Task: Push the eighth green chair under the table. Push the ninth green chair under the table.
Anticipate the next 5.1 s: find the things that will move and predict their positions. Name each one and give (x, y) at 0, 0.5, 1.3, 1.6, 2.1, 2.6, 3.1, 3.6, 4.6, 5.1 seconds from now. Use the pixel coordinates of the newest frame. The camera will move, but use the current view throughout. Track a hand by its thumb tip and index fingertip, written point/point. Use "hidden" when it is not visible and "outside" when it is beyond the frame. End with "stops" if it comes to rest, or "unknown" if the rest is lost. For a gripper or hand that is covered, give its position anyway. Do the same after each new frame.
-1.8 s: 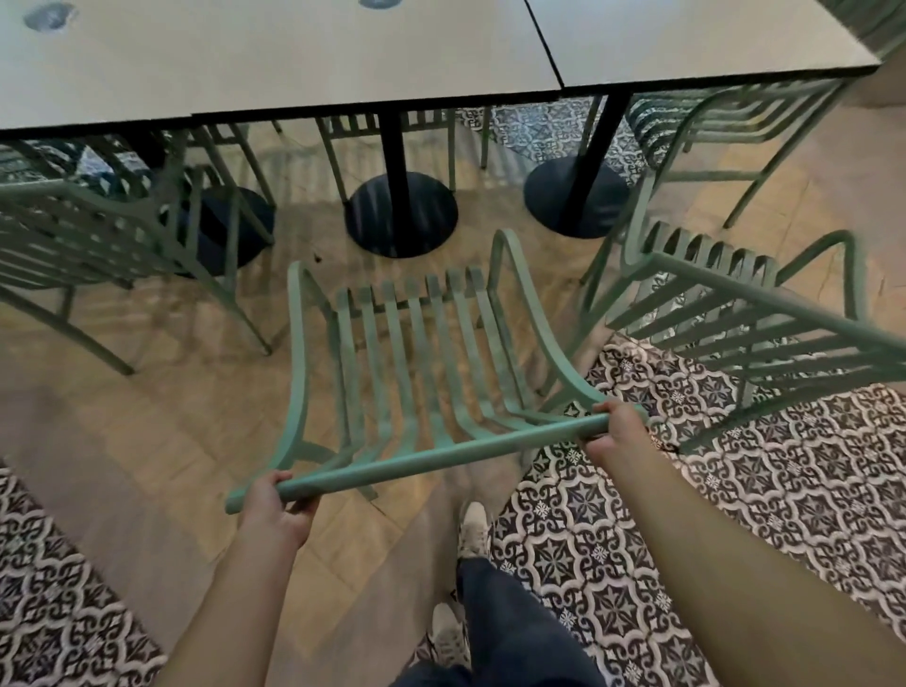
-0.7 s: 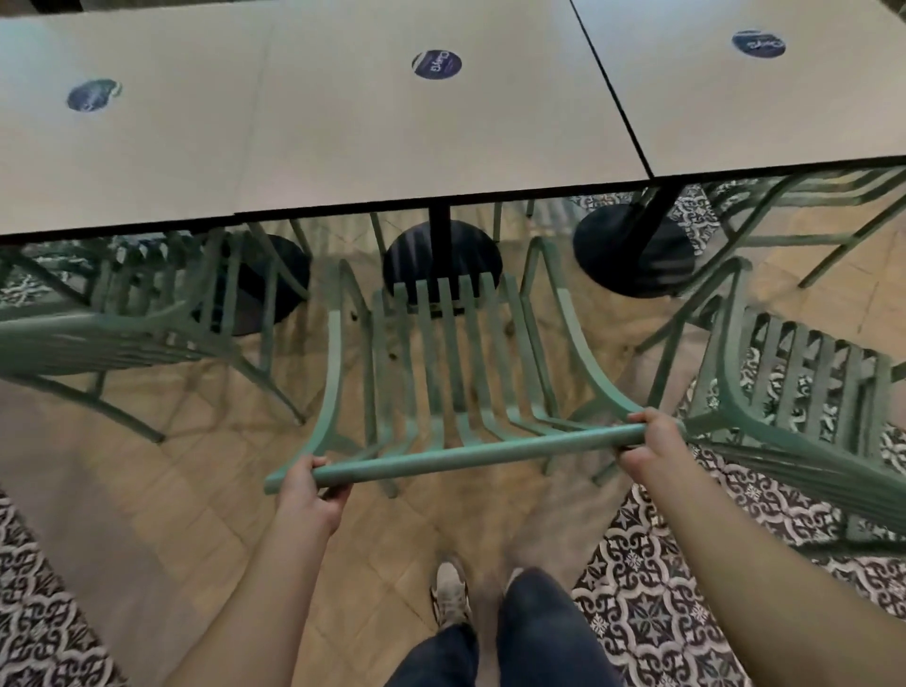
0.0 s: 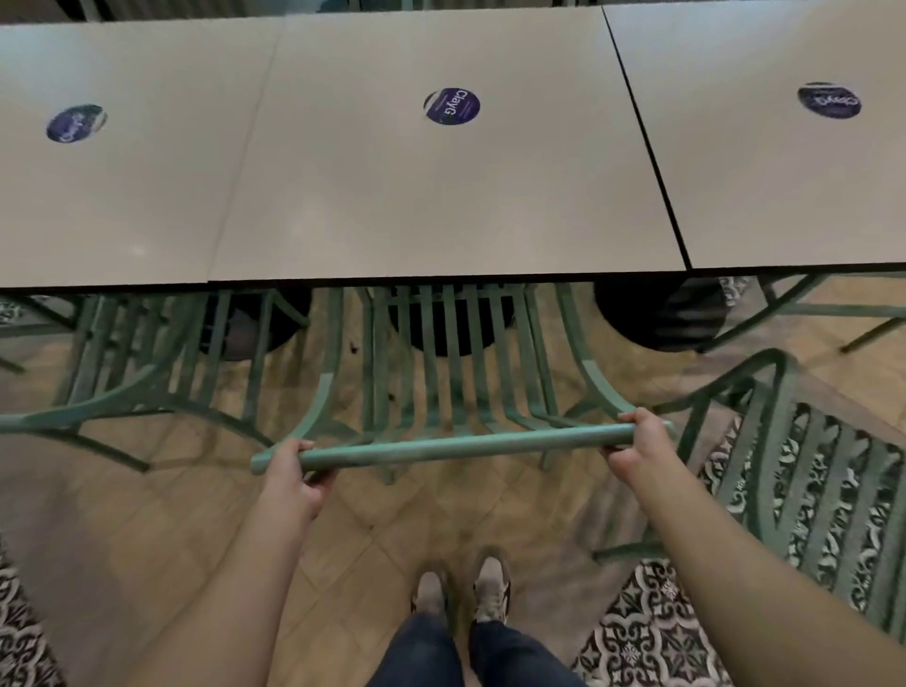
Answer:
green slatted armchair: (453, 382) (453, 374) (445, 378) (474, 365) stops
green slatted armchair: (814, 496) (814, 496) (814, 496) (814, 496) (814, 496) (814, 496) (791, 552) (785, 542) (726, 470) (718, 431)
left hand: (316, 444)/(318, 444) (320, 422)/(320, 421) (289, 405)/(296, 420) (367, 423)/(372, 430) (638, 528)/(627, 533) outside outside outside (885, 629)/(889, 629) (851, 536)/(855, 536)
right hand: (614, 419)/(618, 418) (605, 404)/(609, 399) (599, 394)/(611, 403) (671, 440)/(641, 450) outside outside outside outside outside outside

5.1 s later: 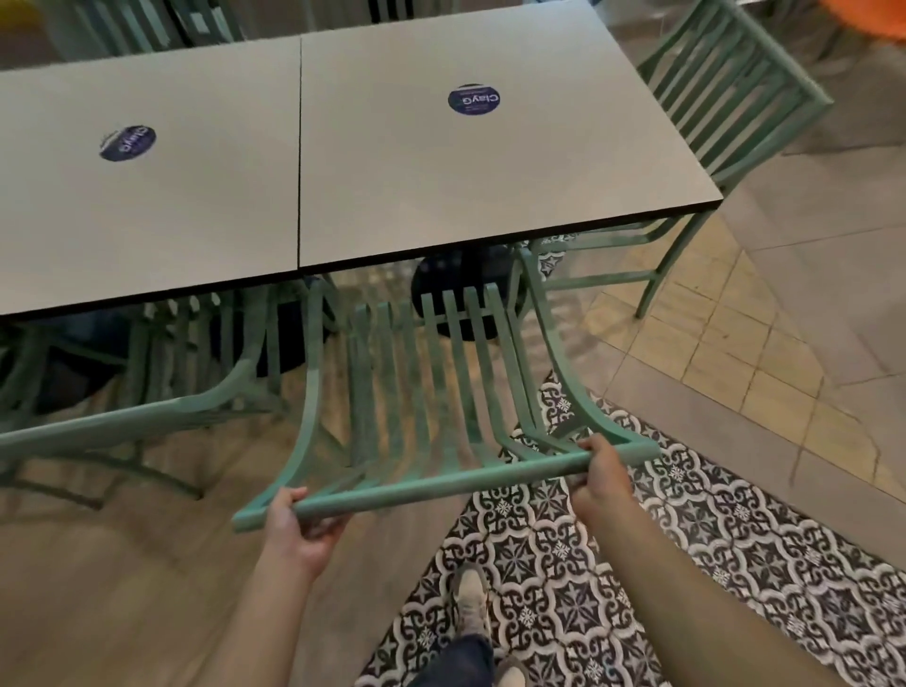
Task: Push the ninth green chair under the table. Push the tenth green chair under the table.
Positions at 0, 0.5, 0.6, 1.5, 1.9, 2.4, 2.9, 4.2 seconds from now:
green slatted armchair: (432, 411) (427, 406) (429, 405) (439, 405) (637, 258) stops
left hand: (318, 490)/(325, 490) (313, 481)/(322, 481) (315, 483)/(324, 482) (326, 491)/(332, 492) (271, 470)/(225, 475) (557, 364)/(547, 340) (849, 286)/(823, 268) (821, 51)/(788, 48)
right hand: (573, 443)/(574, 450) (568, 440)/(572, 447) (571, 439)/(575, 446) (581, 439)/(586, 445) (631, 424)/(666, 424) (698, 368)/(714, 337) outside outside

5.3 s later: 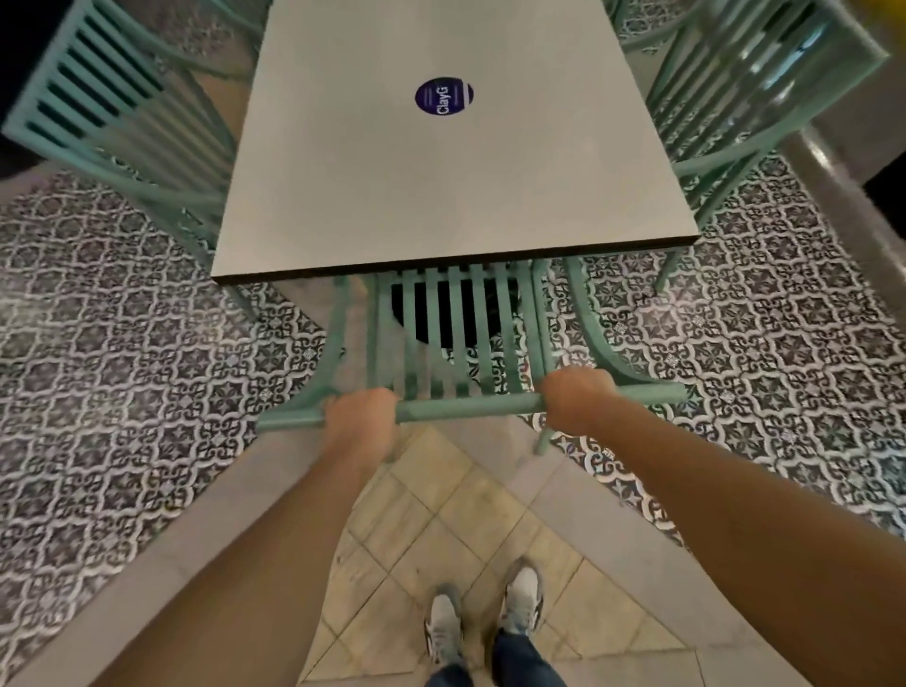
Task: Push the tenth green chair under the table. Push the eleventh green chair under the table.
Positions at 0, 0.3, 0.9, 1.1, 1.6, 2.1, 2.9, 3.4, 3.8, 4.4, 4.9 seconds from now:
green slatted armchair: (460, 347) (459, 363) (472, 454) (476, 471) (474, 481) (473, 477) (473, 475) (470, 469) (809, 96) stops
left hand: (382, 416)/(388, 415) (375, 433)/(384, 432) (391, 577)/(400, 569) (396, 601)/(406, 590) (273, 557)/(255, 558) (297, 591)/(303, 587) (294, 598)/(300, 593) (293, 580)/(298, 582) (504, 479)/(497, 449) outside outside
right hand: (548, 403)/(545, 398) (559, 424)/(554, 421) (603, 555)/(589, 545) (611, 579)/(591, 565) (736, 534)/(767, 537) (705, 548)/(695, 542) (710, 559)/(699, 552) (715, 560)/(704, 555) (759, 516)/(766, 481) outside outside

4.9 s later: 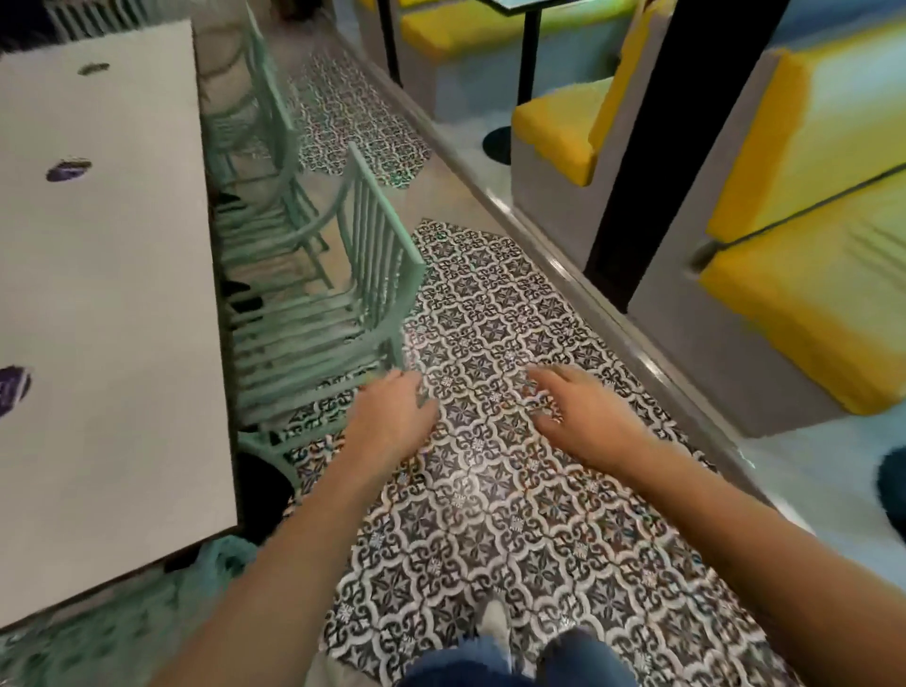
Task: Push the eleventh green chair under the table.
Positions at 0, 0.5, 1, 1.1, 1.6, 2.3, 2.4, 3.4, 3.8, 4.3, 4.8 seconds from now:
green slatted armchair: (337, 305) (337, 305) (337, 305) (337, 305) (337, 305) (337, 305) (337, 305) (328, 320) (327, 333) (307, 348) (302, 356)
left hand: (435, 395)/(425, 393) (429, 217)/(414, 218) (397, 193)/(377, 198) (392, 194)/(374, 203) (387, 199)/(376, 223) (383, 224)/(375, 251) (382, 231)/(375, 257) (391, 325)/(406, 337) (388, 330)/(397, 343) (360, 342)/(370, 353) (348, 345)/(359, 358)
right hand: (527, 410)/(520, 363) (484, 194)/(471, 170) (395, 166)/(373, 157) (387, 164)/(363, 156) (365, 159)/(351, 177) (360, 184)/(355, 199) (359, 188)/(352, 202) (332, 208)/(340, 217) (335, 217)/(337, 215) (319, 225)/(321, 224) (311, 226)/(311, 225)

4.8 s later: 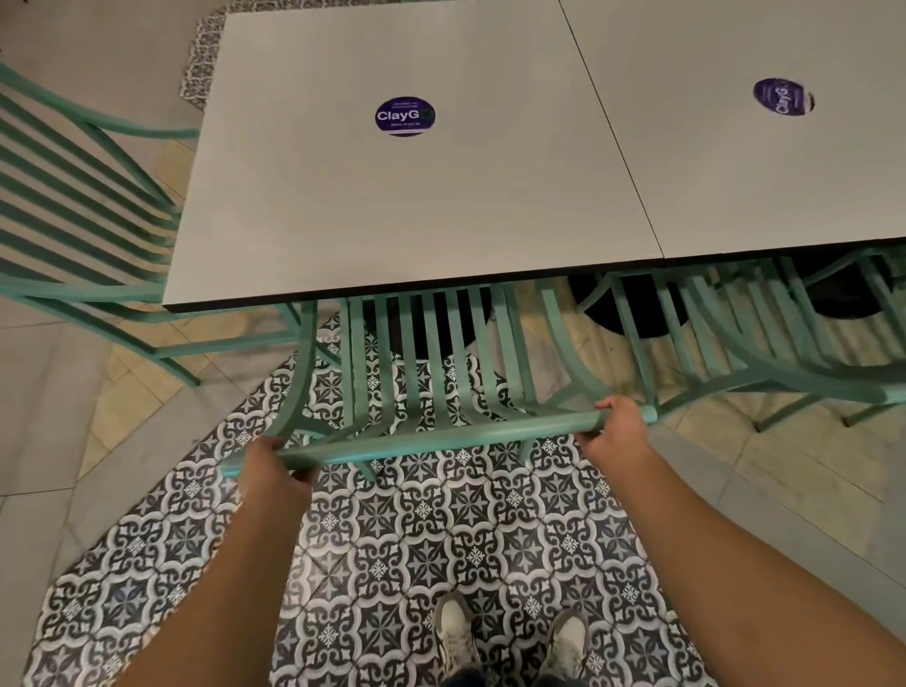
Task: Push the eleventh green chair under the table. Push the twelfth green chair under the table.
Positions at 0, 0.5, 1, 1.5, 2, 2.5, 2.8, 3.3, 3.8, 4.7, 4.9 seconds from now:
green slatted armchair: (435, 375) (432, 375) (435, 371) (436, 370) (448, 350) (448, 350) (448, 350) (448, 350) (448, 350) hidden hidden
left hand: (291, 434)/(291, 445) (291, 439)/(289, 447) (289, 437)/(285, 445) (287, 433)/(292, 448) (527, 452)/(524, 457) outside outside outside outside outside outside
right hand: (588, 407)/(595, 408) (584, 405)/(590, 408) (584, 407)/(590, 412) (590, 403)/(594, 409) (707, 444)/(698, 447) outside outside outside outside outside outside

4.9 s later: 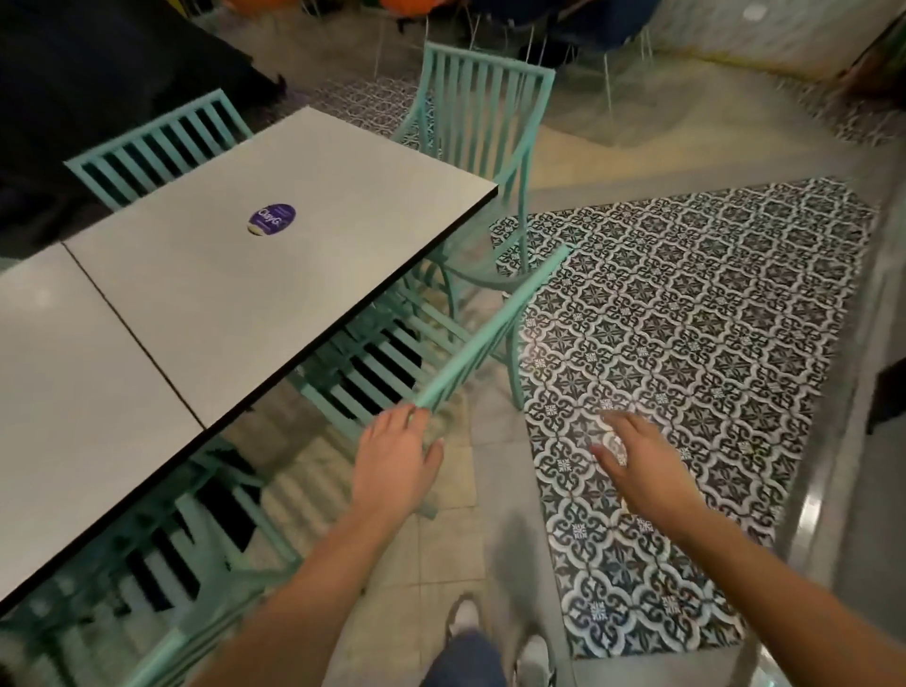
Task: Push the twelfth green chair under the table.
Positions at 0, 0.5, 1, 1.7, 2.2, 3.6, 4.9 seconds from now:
left hand: (440, 438)/(427, 411) (457, 369)/(443, 364) (475, 340)/(451, 360) (582, 182)/(572, 187) (584, 96)/(571, 99) (490, 59)/(483, 74) (503, 49)/(508, 70)
right hand: (592, 441)/(603, 409) (511, 314)/(500, 285) (511, 297)/(505, 296) (678, 155)/(680, 152) (647, 76)/(643, 67) (466, 46)/(449, 52) (456, 24)/(442, 58)

